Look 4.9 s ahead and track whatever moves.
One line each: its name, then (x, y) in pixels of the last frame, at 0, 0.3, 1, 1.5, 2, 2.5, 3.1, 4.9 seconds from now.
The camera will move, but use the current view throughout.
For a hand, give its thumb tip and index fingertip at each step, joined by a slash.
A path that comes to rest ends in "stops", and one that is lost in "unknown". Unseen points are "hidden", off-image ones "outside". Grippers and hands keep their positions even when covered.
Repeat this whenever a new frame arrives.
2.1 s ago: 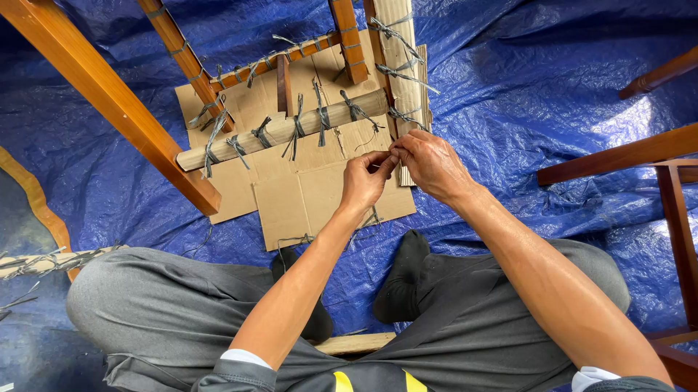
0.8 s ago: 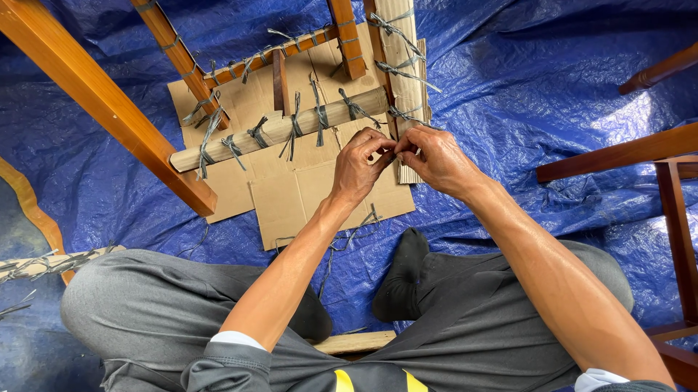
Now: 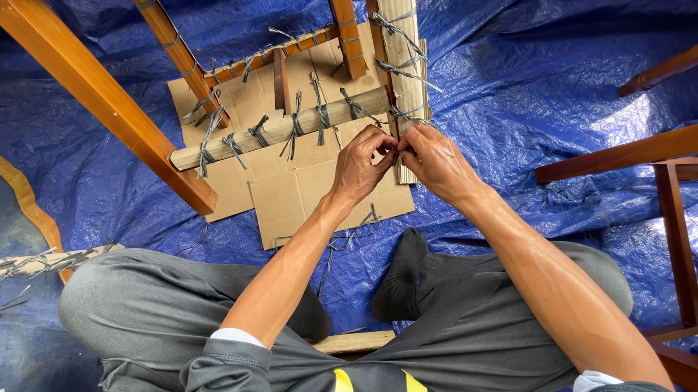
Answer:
gray plastic tie string: (397, 151) (399, 147) (401, 149) (401, 153) (399, 153) (399, 148) (410, 131) (410, 131)
small bunch of gray strings: (341, 238) (341, 238) (341, 238) (341, 238) (341, 238) (341, 238) (341, 238) (305, 240)
left hand: (397, 153)/(397, 147) (400, 150)/(395, 145) (400, 152)/(396, 147) (397, 150)/(404, 141) (394, 150)/(389, 145) (370, 148)/(370, 142) (334, 251)/(333, 247) (332, 251)/(331, 239)
right hand: (403, 154)/(406, 147) (403, 150)/(408, 143) (405, 150)/(413, 145) (405, 151)/(412, 147) (402, 152)/(412, 148) (406, 150)/(415, 146) (427, 105)/(434, 115) unknown

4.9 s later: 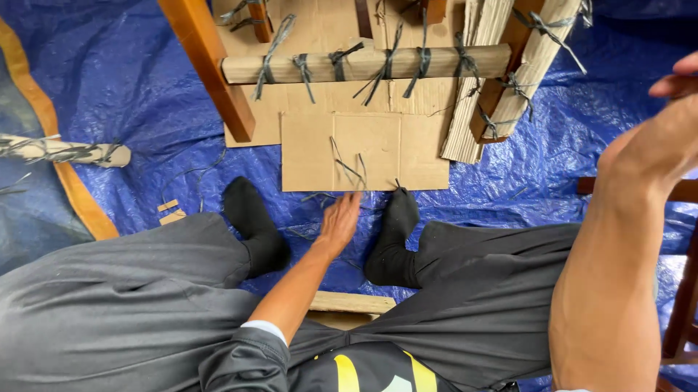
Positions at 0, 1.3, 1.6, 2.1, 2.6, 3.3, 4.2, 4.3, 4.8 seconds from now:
small bunch of gray strings: (349, 182) (162, 137) (166, 136) (142, 157) (160, 169) (214, 144) (236, 161) stops
stack of corrugated cardboard strips: (470, 93) (464, 117) (372, 144) (274, 135) (282, 142) stops
left hand: (354, 211)/(356, 198) (161, 153)/(153, 148) (178, 147)/(176, 149) (168, 161)/(165, 165) (179, 171)/(174, 172) (226, 149)/(213, 145) (296, 193)/(301, 183) stops

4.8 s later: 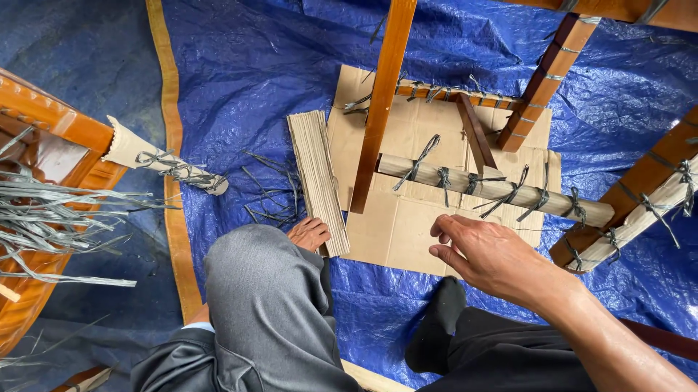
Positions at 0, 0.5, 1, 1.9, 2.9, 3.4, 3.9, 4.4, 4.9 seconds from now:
single corrugated cardboard strip: hidden (270, 143) (355, 116) (395, 122) (413, 139) stops
left hand: (322, 252)/(329, 236) (258, 148)/(258, 144) (302, 6)/(308, 5) (388, 86)/(365, 37) (410, 130)/(397, 76) (411, 137)/(401, 81) (413, 141)/(405, 89) (408, 143)/(404, 91) (409, 146)/(406, 95)
right hand: (431, 249)/(437, 236) (437, 251)/(441, 238) (418, 240)/(421, 196) (391, 199)/(394, 200) (411, 187)/(415, 196) (413, 188)/(418, 192) (417, 182)/(418, 189) (419, 179)/(417, 182) (421, 177)/(417, 180)

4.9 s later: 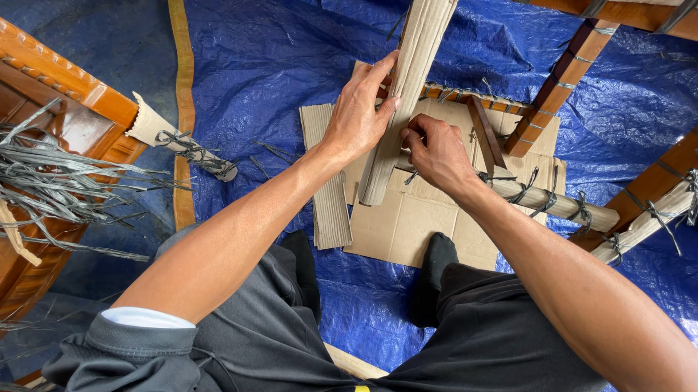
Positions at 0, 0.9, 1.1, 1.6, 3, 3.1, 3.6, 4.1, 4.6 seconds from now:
single corrugated cardboard strip: (405, 94) (407, 97) (405, 100) (403, 91) (413, 76) stops
gray plastic tie string: hidden hidden hidden hidden (439, 45) (438, 47) (438, 51) (471, 80) (491, 58)
left hand: (398, 101)/(397, 49) (403, 102)/(399, 47) (399, 105)/(399, 47) (309, 151)/(308, 150) (412, 71)/(417, 52) (414, 69)/(418, 56) (417, 65)/(420, 63) (416, 59)/(392, 37) (419, 67)/(398, 50)
right hand: (406, 131)/(404, 137) (399, 115)/(410, 105) (397, 113)/(397, 87) (395, 110)/(394, 87) (410, 98)/(404, 88) (412, 91)/(407, 89) (437, 54)/(431, 57) (507, 54)/(503, 63) (486, 64)/(488, 62)

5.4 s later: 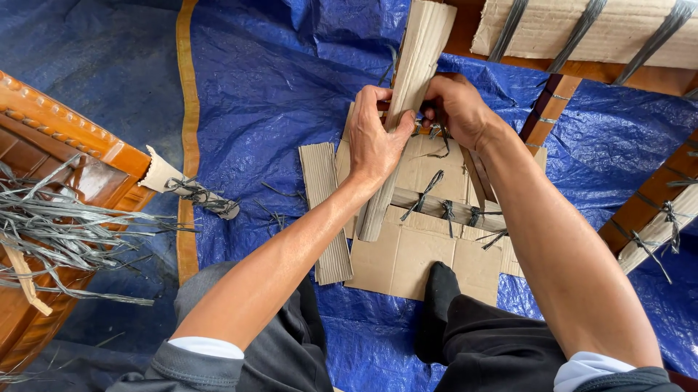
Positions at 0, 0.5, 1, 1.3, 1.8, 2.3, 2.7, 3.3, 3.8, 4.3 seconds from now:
gray plastic tie string: (434, 122) (392, 73) (384, 74) (384, 80) (376, 86) (399, 106) (391, 99) (402, 86) stops
left hand: (412, 113)/(391, 99) (407, 110)/(392, 97) (389, 76)/(390, 84) (390, 77)/(390, 84) (387, 87)/(379, 93) (395, 104)/(391, 97) (405, 99)/(399, 91) (404, 84)/(406, 78) (395, 83)/(392, 81) (405, 86)/(392, 88)
right hand: (425, 92)/(413, 94) (401, 88)/(405, 99) (399, 91)/(401, 96) (398, 95)/(404, 102) (393, 95)/(435, 91) (411, 81)/(422, 97) (392, 68)/(396, 85) (417, 46)/(406, 51) (405, 87)/(413, 83) (402, 85)/(406, 77)

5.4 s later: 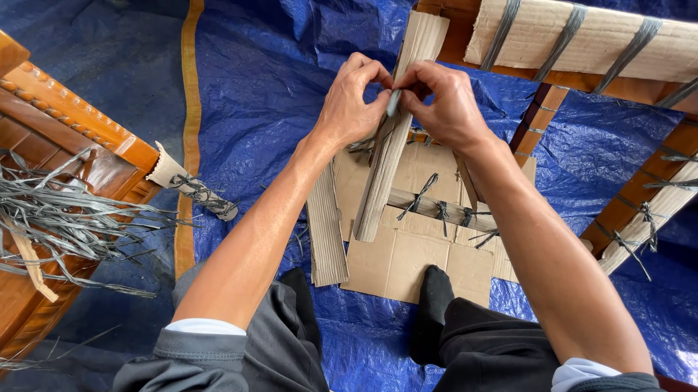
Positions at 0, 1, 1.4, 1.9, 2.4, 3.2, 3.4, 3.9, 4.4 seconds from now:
gray plastic tie string: (394, 98) (397, 80) (387, 80) (389, 84) (398, 83) stops
left hand: (387, 95)/(387, 86) (388, 67)/(393, 75) (348, 49)/(352, 54) (346, 60)/(348, 68) (392, 70)/(391, 76) (396, 94)/(395, 75) (389, 93)/(393, 79) (395, 92)/(393, 85) (389, 86)/(386, 80)
right hand: (399, 96)/(401, 88) (398, 86)/(405, 80) (400, 89)/(409, 84) (408, 87)/(413, 85) (396, 81)/(405, 85) (398, 82)/(403, 84) (396, 82)/(406, 82) (402, 73)/(410, 70) (398, 94)/(404, 85)

